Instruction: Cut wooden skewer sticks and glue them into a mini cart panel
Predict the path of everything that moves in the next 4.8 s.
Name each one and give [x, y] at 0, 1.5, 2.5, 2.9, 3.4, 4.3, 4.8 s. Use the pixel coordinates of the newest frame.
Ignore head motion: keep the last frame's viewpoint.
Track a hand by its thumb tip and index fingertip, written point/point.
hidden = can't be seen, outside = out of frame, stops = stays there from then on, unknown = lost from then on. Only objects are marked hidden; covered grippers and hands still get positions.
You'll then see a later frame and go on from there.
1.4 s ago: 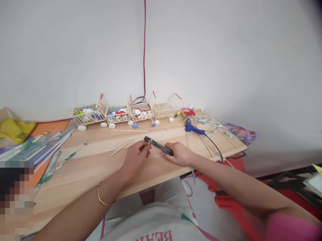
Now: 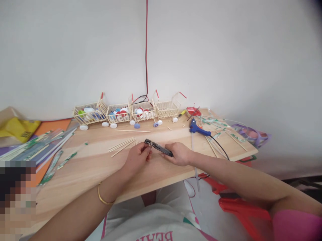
left hand: [152, 147]/[152, 151] [152, 145]/[151, 150] [148, 144]/[149, 148] [145, 144]/[147, 146] [146, 145]/[148, 148] [147, 145]/[147, 150] [149, 145]/[148, 149]
right hand: [163, 155]/[168, 154] [164, 152]/[163, 147] [159, 153]/[162, 152] [158, 153]/[160, 151] [160, 152]/[163, 148] [160, 154]/[163, 151] [161, 154]/[164, 151]

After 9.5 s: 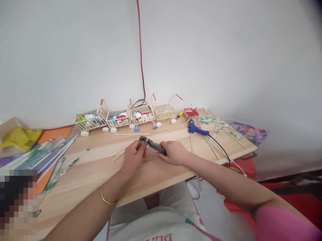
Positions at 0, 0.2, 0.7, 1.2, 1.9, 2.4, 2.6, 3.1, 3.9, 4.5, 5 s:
black cutting pliers: [153, 145] [154, 145] [156, 145] [155, 145] [155, 148] [154, 150] [156, 152] [157, 150] [155, 146] [154, 144] [152, 143]
small bunch of cut skewer pieces: [146, 142] [146, 142] [147, 141] [147, 142] [147, 141] [146, 142] [147, 144] [145, 142] [146, 142] [142, 143] [139, 142]
left hand: [147, 144]/[146, 148] [146, 144]/[146, 148] [147, 145]/[147, 148] [146, 145]/[146, 148] [143, 145]/[145, 146] [143, 146]/[144, 147] [144, 148]/[145, 149] [144, 146]/[146, 147] [145, 145]/[145, 148] [140, 139]/[143, 144] [145, 142]/[144, 146]
right hand: [158, 154]/[163, 150] [157, 155]/[163, 149] [159, 155]/[164, 146] [160, 157]/[164, 146] [159, 161]/[163, 155] [157, 164]/[165, 159] [158, 166]/[166, 163] [161, 163]/[164, 155] [159, 160]/[164, 154] [156, 157]/[162, 156] [157, 155]/[162, 154]

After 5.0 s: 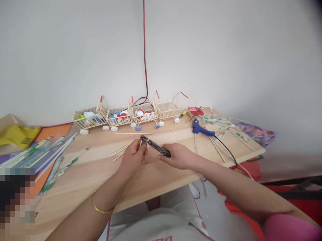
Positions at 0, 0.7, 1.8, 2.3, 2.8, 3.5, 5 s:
black cutting pliers: [155, 146] [152, 144] [170, 140] [176, 138] stops
small bunch of cut skewer pieces: [141, 143] [138, 142] [135, 143] [144, 146] [156, 143] [144, 150] [145, 150]
left hand: [147, 144]/[146, 148] [143, 143]/[142, 149] [138, 140]/[141, 140] [137, 136]/[151, 140] [129, 133]/[132, 132] [135, 152]/[137, 155] [135, 138]/[131, 141]
right hand: [160, 157]/[165, 156] [154, 150]/[161, 152] [168, 150]/[175, 135] [148, 156]/[144, 136] [153, 151]/[154, 138] [148, 153]/[146, 145] [211, 147]/[214, 149]

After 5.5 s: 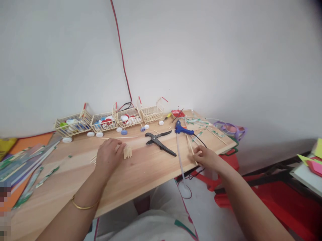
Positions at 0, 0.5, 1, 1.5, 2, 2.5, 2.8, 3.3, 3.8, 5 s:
wooden skewer: [217, 137] [216, 134] [209, 129] [132, 140] [114, 139] [123, 141] [127, 137] [127, 133] [113, 132] [108, 133]
left hand: [125, 144]/[122, 145] [127, 146]/[125, 147] [127, 145]/[126, 147] [135, 150]/[137, 150] [118, 139]/[121, 143] [125, 144]/[128, 140] [130, 148]/[133, 153] [128, 147]/[131, 149] [120, 141]/[118, 144] [119, 139]/[118, 141]
right hand: [193, 157]/[194, 157] [206, 139]/[206, 140] [213, 136]/[211, 138] [140, 151]/[142, 150] [148, 150]/[147, 150] [145, 141]/[146, 143] [126, 143]/[128, 148] [125, 136]/[124, 138] [139, 138]/[137, 139] unknown

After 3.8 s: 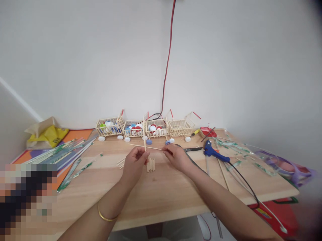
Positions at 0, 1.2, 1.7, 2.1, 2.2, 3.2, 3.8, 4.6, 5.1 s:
wooden skewer: [145, 141] [141, 140] [144, 142] [145, 143] [145, 143] [140, 145] [142, 145] [150, 146] [154, 146]
long wooden skewer: [147, 147] hidden [152, 135] [140, 138] [142, 139] [149, 144] [151, 151] stops
left hand: [149, 151]/[147, 154] [148, 149]/[146, 150] [153, 154]/[152, 152] [155, 155]/[154, 158] [154, 154]/[153, 157] [148, 149]/[147, 152] [146, 149]/[145, 147] [155, 155]/[155, 158] [158, 158]/[158, 161]

